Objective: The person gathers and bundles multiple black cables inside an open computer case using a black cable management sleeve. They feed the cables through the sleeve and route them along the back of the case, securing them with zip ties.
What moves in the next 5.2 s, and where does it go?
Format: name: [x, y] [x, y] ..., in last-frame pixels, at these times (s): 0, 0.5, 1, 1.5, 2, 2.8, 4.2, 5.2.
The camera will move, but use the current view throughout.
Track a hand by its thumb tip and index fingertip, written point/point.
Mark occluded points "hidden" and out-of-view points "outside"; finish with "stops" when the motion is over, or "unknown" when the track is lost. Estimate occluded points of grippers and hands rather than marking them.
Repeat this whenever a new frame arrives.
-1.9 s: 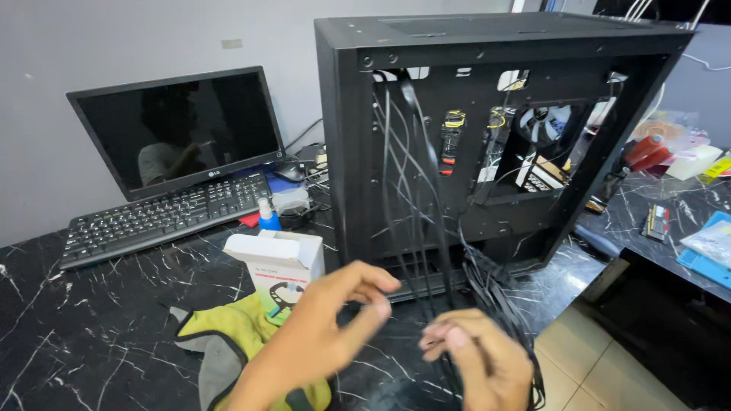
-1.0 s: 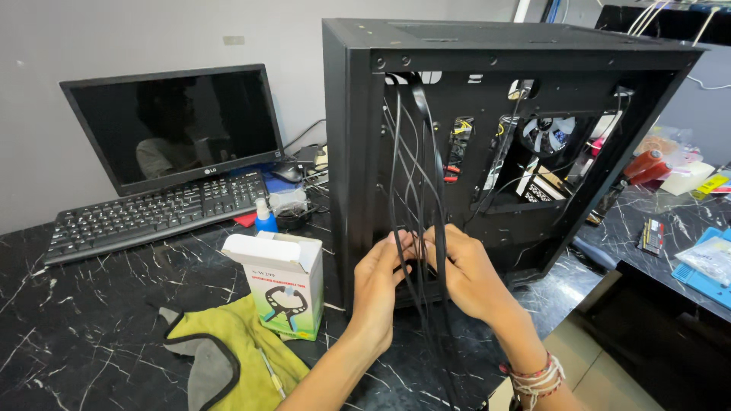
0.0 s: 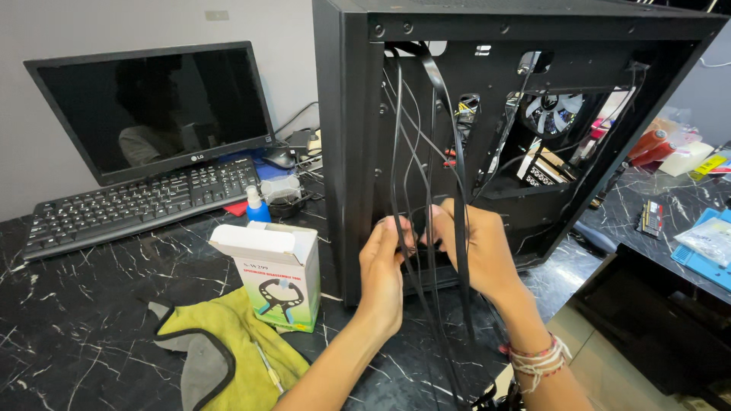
thin black cable tie: [382, 215] [386, 215] [385, 214] [377, 200] [380, 191] [384, 192] [395, 180] [381, 232]
left hand: [391, 218]/[412, 228] [395, 220]/[415, 215] [391, 221]/[409, 209] [389, 222]/[403, 207] [394, 219]/[404, 204] [397, 255]/[407, 245] [397, 222]/[412, 214] [414, 274]/[404, 285]
right hand: [427, 210]/[432, 241] [409, 191]/[418, 237] [400, 209]/[429, 252] [411, 211]/[409, 248] [391, 243]/[395, 224] [396, 231]/[422, 249] [422, 221]/[416, 235] [420, 213]/[437, 228]

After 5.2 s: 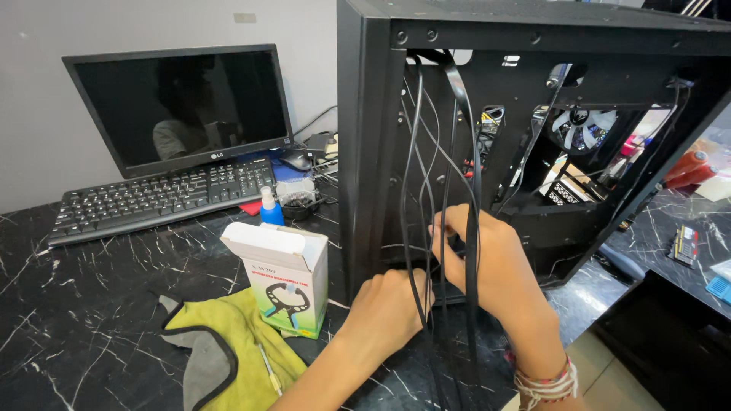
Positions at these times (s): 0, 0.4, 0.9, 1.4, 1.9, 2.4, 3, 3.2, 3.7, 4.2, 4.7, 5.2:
bunch of black case cables: [436, 223] [437, 225] [435, 226] [436, 223] [437, 222] [437, 223] [439, 222] [439, 223] [436, 224] [437, 214] [437, 202] [431, 205]
thin black cable tie: [394, 245] [399, 190] stops
left hand: [427, 289]/[415, 301] [387, 337]/[384, 344] [394, 270]/[381, 306] [402, 250]/[401, 293] [413, 215]/[437, 237] [400, 204]/[423, 230] [411, 197]/[432, 208] [414, 200]/[435, 204] [411, 210]/[432, 207] [411, 210]/[435, 218] [405, 201]/[434, 209] [399, 213]/[430, 227]
right hand: [436, 228]/[453, 245] [434, 233]/[429, 214] [385, 255]/[400, 241] [408, 234]/[440, 247] [431, 194]/[429, 207] [415, 209]/[419, 219] [427, 225]/[420, 222] [439, 210]/[423, 190] [450, 209]/[453, 211] [441, 206]/[461, 230] [469, 176]/[512, 197] [488, 165]/[479, 166]

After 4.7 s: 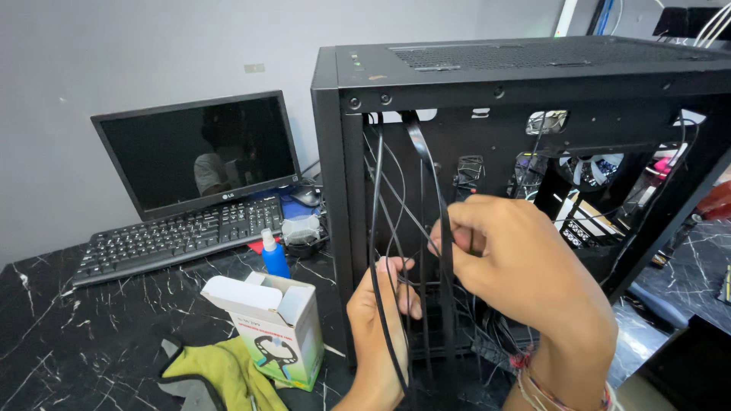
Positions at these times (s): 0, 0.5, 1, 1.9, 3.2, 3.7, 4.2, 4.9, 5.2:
left hand: [380, 259]/[413, 266] [376, 270]/[409, 285] [381, 267]/[412, 275] [375, 275]/[403, 291] [376, 280]/[397, 298] [375, 279]/[391, 304] [383, 282]/[400, 299] [384, 277]/[400, 295] [396, 276]/[421, 280]
right hand: [438, 238]/[481, 265] [461, 224]/[454, 224] [431, 231]/[427, 242] [411, 268]/[417, 280] [402, 266]/[413, 302] [385, 288]/[393, 307] [392, 267]/[399, 293] [364, 250]/[385, 281] [396, 261]/[395, 278]

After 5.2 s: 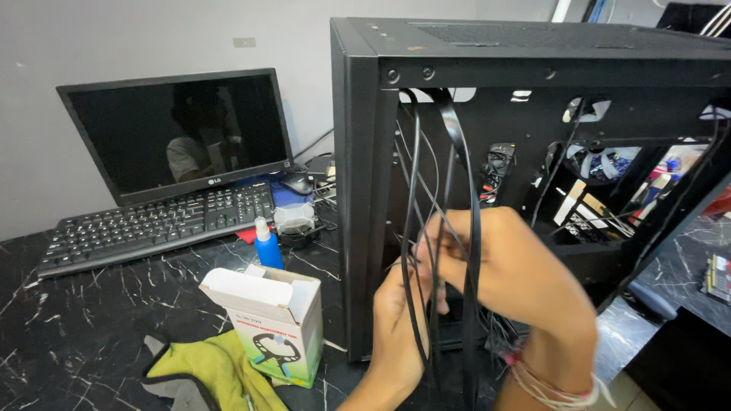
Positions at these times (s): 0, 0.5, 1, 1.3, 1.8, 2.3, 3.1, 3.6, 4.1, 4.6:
bunch of black case cables: [432, 253] [433, 252] [429, 256] [437, 248] [440, 249] [450, 244] [447, 245] [453, 242] [467, 248] [469, 250]
left hand: [423, 267]/[444, 271] [420, 259]/[444, 286] [422, 260]/[446, 257] [427, 238]/[429, 226] [414, 226]/[431, 220] [416, 223]/[432, 217] [416, 223]/[437, 215] [428, 226]/[438, 228] [463, 214]/[492, 200] [462, 219]/[530, 217]
right hand: [427, 252]/[426, 271] [419, 250]/[427, 272] [434, 280]/[455, 305] [488, 275]/[482, 252] [443, 264]/[431, 278] [518, 242]/[510, 258] [440, 274]/[450, 279] [473, 254]/[530, 274] [478, 275]/[512, 299] [525, 257]/[598, 290]

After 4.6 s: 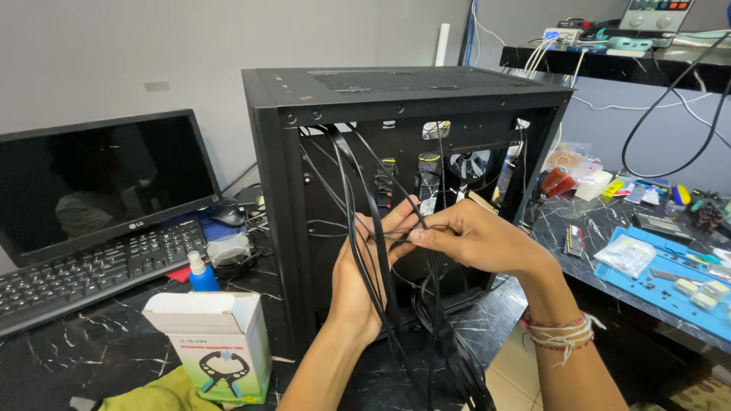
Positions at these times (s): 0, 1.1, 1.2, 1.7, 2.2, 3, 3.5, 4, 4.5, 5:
bunch of black case cables: [371, 237] [374, 234] [374, 235] [374, 234] [375, 231] [390, 253] [375, 258] [361, 259] [357, 265] [352, 274]
thin black cable tie: hidden hidden hidden hidden hidden hidden hidden [478, 144] [426, 148] [402, 152]
stacked power connectors with thin wires: hidden [424, 326] [426, 328] [448, 340] [439, 306] [434, 313] [416, 296] [396, 318] [404, 292] [458, 315]
left hand: [360, 214]/[409, 206] [376, 219]/[387, 196] [373, 218]/[386, 194] [360, 211]/[378, 189] [383, 233]/[391, 256] [386, 198]/[396, 185] [382, 201]/[383, 192] [370, 203]/[370, 193] [378, 194]/[371, 195] [361, 206]/[357, 205]
right hand: [411, 236]/[459, 249] [399, 248]/[406, 221] [396, 241]/[401, 225] [404, 252]/[427, 277] [400, 190]/[418, 214] [412, 183]/[428, 219] [439, 182]/[459, 232] [475, 163]/[478, 199] [408, 205]/[431, 193] [377, 181]/[404, 198]

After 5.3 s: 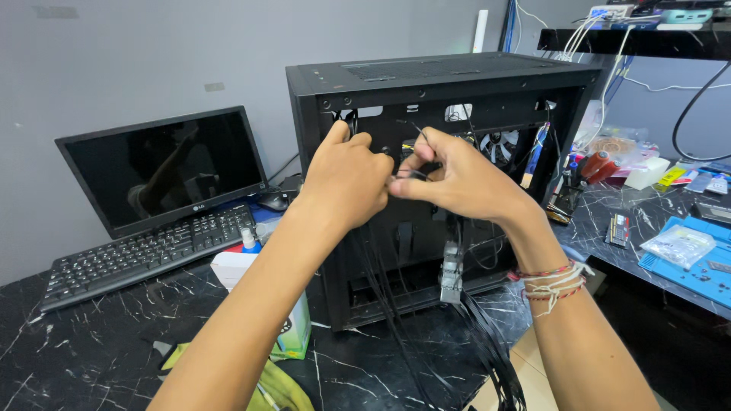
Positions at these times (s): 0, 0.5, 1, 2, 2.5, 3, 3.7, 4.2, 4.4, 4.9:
bunch of black case cables: [369, 240] [371, 228] [379, 217] [377, 217] [379, 231] [366, 222] [380, 219] stops
thin black cable tie: [418, 130] [423, 119] [441, 130] [449, 111] [435, 100] [418, 138] [422, 96] [455, 80] [466, 90] [461, 99]
stacked power connectors with thin wires: [450, 274] [414, 229] [441, 197] hidden hidden hidden hidden hidden hidden hidden
left hand: [379, 183]/[376, 179] [389, 163]/[391, 150] [377, 155]/[388, 149] [384, 159]/[384, 157] [392, 166]/[386, 144] [365, 140]/[373, 150] [388, 119]/[393, 117] [380, 119]/[389, 119] [394, 116]/[409, 105] [392, 139]/[421, 118]
right hand: [389, 188]/[422, 166] [419, 165]/[435, 163] [423, 170]/[444, 165] [424, 145]/[447, 142] [416, 133]/[438, 144] [408, 175]/[422, 171] [422, 116]/[426, 130] [442, 105]/[451, 120] [444, 107]/[459, 128] [447, 105]/[458, 135]

